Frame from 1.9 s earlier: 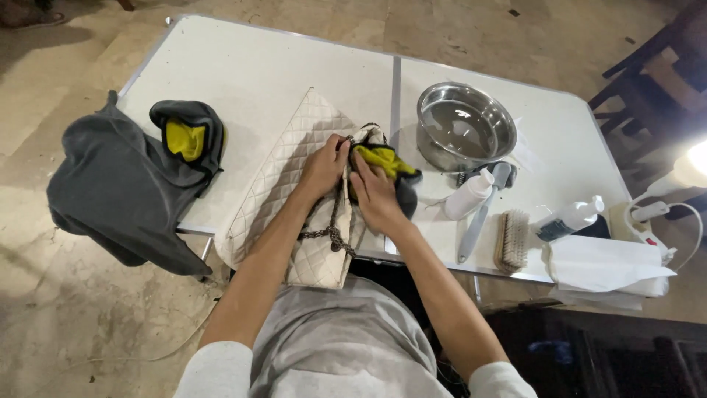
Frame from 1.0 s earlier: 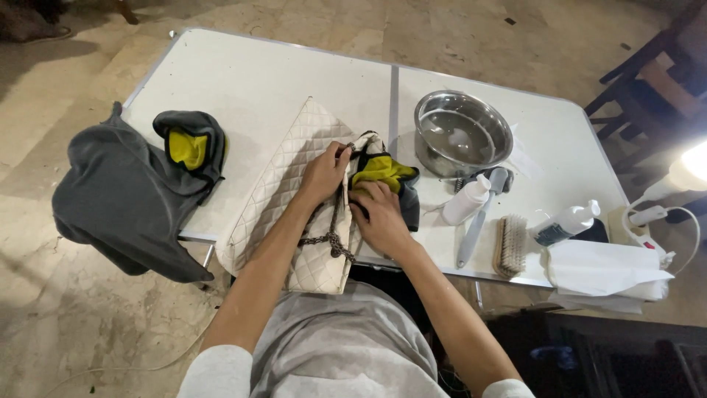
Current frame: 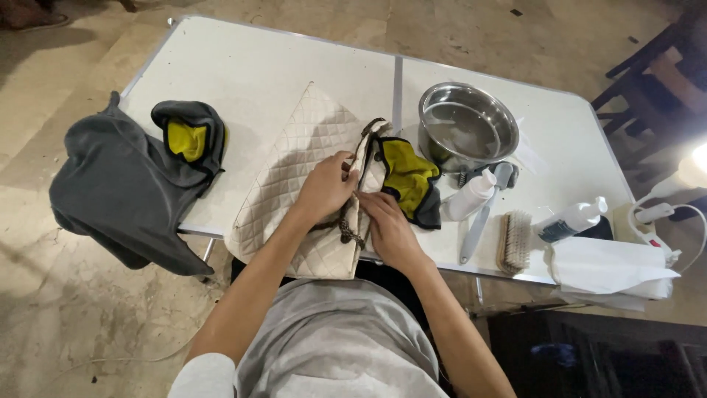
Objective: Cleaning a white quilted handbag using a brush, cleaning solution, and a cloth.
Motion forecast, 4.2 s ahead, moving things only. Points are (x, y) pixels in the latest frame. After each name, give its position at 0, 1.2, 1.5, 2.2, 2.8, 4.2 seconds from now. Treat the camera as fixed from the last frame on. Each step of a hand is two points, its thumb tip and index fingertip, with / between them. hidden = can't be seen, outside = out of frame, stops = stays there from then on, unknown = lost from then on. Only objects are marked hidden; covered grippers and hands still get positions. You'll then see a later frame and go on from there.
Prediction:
white quilted handbag: (307, 182) (304, 177) (308, 177) (321, 167) stops
white cleaning solution bottle: (470, 195) (470, 195) (470, 195) (477, 194) (385, 210) (377, 184)
left hand: (357, 173)/(354, 158) (337, 226)/(333, 200) (321, 218)/(343, 191) (348, 212)/(361, 184) (350, 223)/(359, 184) (342, 218)/(356, 179)
right hand: (374, 215)/(354, 199) (362, 224)/(350, 206) (364, 229)/(345, 203) (456, 196)/(509, 170) (378, 228)/(367, 187) (377, 204)/(367, 169)

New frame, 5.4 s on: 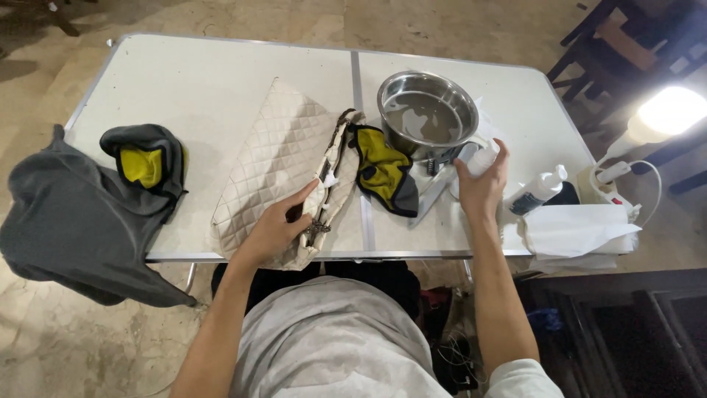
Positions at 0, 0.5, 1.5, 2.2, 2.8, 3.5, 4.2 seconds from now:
grey long-handled brush: (439, 186) (440, 181) (451, 168) (400, 146) (400, 145) (387, 164) (348, 221)
right hand: (457, 163)/(496, 140) (420, 194)/(429, 191) (452, 176)/(469, 161) (428, 156)/(432, 141) (434, 149)/(434, 138) (428, 177)/(422, 158) (375, 229)/(369, 212)

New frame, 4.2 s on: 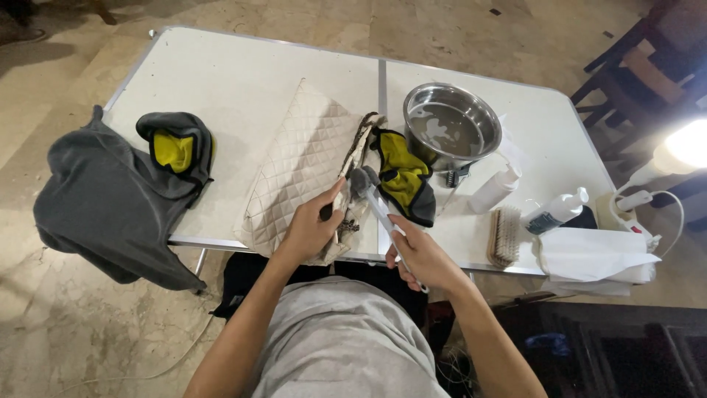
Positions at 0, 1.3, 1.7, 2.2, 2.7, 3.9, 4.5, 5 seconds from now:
grey long-handled brush: (386, 221) (381, 211) (377, 194) (374, 192) (400, 212) (417, 173) (412, 178) (391, 185)
left hand: (340, 215)/(345, 176) (340, 206)/(349, 168) (336, 204)/(345, 164) (338, 203)/(344, 162) (336, 207)/(345, 167) (332, 208)/(343, 170) (332, 208)/(345, 173) (325, 215)/(349, 184)
right hand: (393, 235)/(388, 218) (386, 219)/(381, 206) (383, 203)/(378, 191) (376, 199)/(372, 190) (409, 202)/(393, 198) (459, 139)/(431, 161) (480, 149)/(467, 173) (445, 128)/(444, 160)

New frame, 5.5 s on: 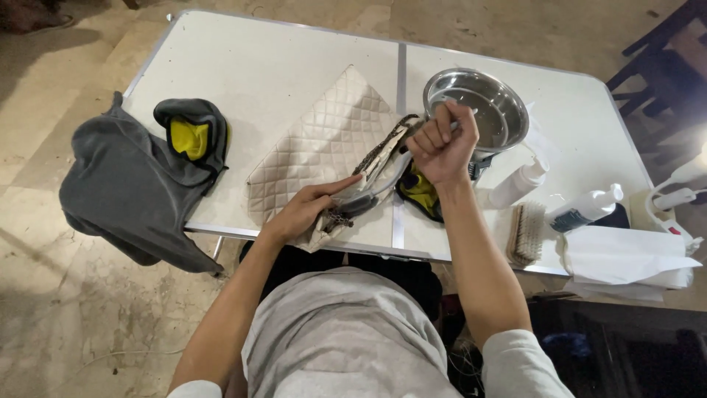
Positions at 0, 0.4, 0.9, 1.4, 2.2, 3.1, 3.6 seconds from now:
white quilted handbag: (329, 155) (328, 154) (323, 152) (314, 145) (301, 140) (314, 123) (322, 123)
left hand: (332, 207)/(360, 178) (347, 205)/(366, 179) (352, 239)/(343, 211) (313, 227)/(317, 210) (285, 207)/(285, 196) (281, 163)/(299, 151) (294, 176)/(310, 149)
right hand: (451, 104)/(451, 136) (451, 109)/(448, 142) (466, 113)/(460, 146) (465, 116)/(456, 150) (466, 121)/(454, 156) (486, 122)/(469, 156) (483, 119)/(469, 153)

